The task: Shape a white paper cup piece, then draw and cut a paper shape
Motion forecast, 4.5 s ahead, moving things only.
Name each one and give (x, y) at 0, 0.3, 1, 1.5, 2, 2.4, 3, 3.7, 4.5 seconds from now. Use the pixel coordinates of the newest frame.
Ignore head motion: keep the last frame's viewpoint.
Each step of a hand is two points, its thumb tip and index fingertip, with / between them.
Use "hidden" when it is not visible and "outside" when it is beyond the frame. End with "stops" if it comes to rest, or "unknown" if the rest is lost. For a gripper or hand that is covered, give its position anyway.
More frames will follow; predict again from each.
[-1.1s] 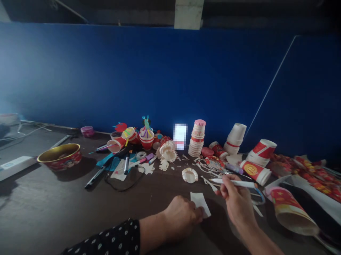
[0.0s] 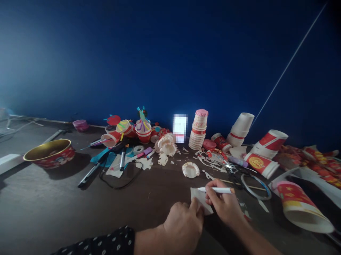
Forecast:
left hand: (198, 223)/(200, 211) (199, 230)/(204, 209) (200, 228)/(203, 210) (200, 229)/(203, 209) (200, 231)/(203, 209) (200, 229)/(203, 210) stops

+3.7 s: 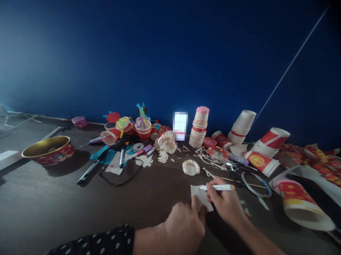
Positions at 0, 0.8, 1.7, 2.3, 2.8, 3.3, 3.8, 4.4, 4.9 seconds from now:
white marker pen: (217, 188) (219, 187) (220, 187) (227, 186) (216, 189) stops
right hand: (207, 183)/(209, 191) (208, 183)/(211, 191) (210, 183)/(212, 190) (215, 180)/(215, 185) (206, 187)/(209, 194) (205, 187)/(207, 194) (204, 187)/(206, 193) (204, 188)/(205, 194) (205, 188)/(207, 196)

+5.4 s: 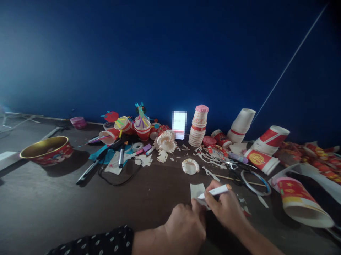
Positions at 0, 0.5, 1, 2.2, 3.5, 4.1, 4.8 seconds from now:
white marker pen: (215, 192) (221, 186) (220, 186) (219, 189) (220, 189) (234, 185) (221, 187)
right hand: (206, 190)/(208, 198) (210, 183)/(212, 190) (210, 184)/(211, 190) (210, 189)/(211, 194) (211, 191)/(213, 196) (219, 181)/(221, 185) (210, 183)/(212, 188)

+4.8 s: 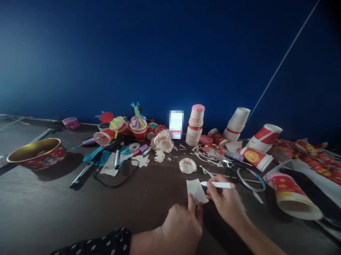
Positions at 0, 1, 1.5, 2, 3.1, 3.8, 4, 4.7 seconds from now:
white marker pen: (218, 185) (216, 185) (216, 185) (216, 186) (223, 184) (208, 186) (208, 187) (208, 189)
right hand: (207, 181)/(209, 187) (206, 182)/(208, 187) (206, 182)/(207, 187) (207, 183)/(209, 188) (210, 181)/(212, 183) (201, 184)/(203, 190) (200, 184)/(202, 191) (201, 187)/(204, 194)

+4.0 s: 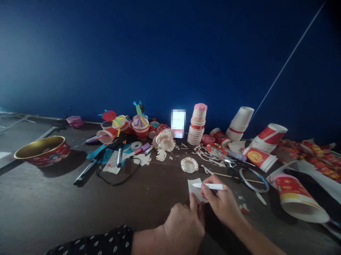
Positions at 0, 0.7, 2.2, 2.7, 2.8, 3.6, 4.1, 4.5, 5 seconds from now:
white marker pen: (210, 186) (210, 189) (218, 183) (220, 185) (219, 185) (224, 185) (215, 189) stops
left hand: (198, 226)/(203, 204) (199, 222)/(202, 203) (197, 222)/(202, 204) (198, 220)/(202, 203) (198, 219)/(202, 203) (198, 219)/(203, 203) (198, 225)/(201, 207) (199, 225)/(202, 208) (200, 228)/(201, 212)
right hand: (202, 184)/(204, 190) (203, 186)/(206, 194) (210, 179)/(212, 186) (211, 182)/(213, 188) (212, 183)/(213, 188) (214, 180)/(216, 188) (207, 186)/(210, 193) stops

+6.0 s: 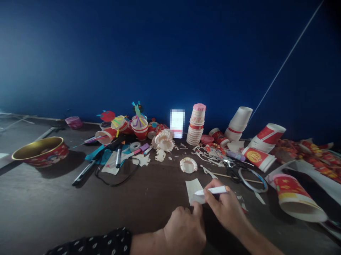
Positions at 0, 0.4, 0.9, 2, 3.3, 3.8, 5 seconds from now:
white marker pen: (212, 191) (212, 192) (211, 194) (215, 191) (220, 187) stops
right hand: (204, 188)/(207, 196) (203, 189)/(206, 197) (203, 192)/(205, 199) (209, 189)/(210, 195) (213, 186)/(213, 192) (213, 184)/(212, 190) (211, 183)/(212, 189)

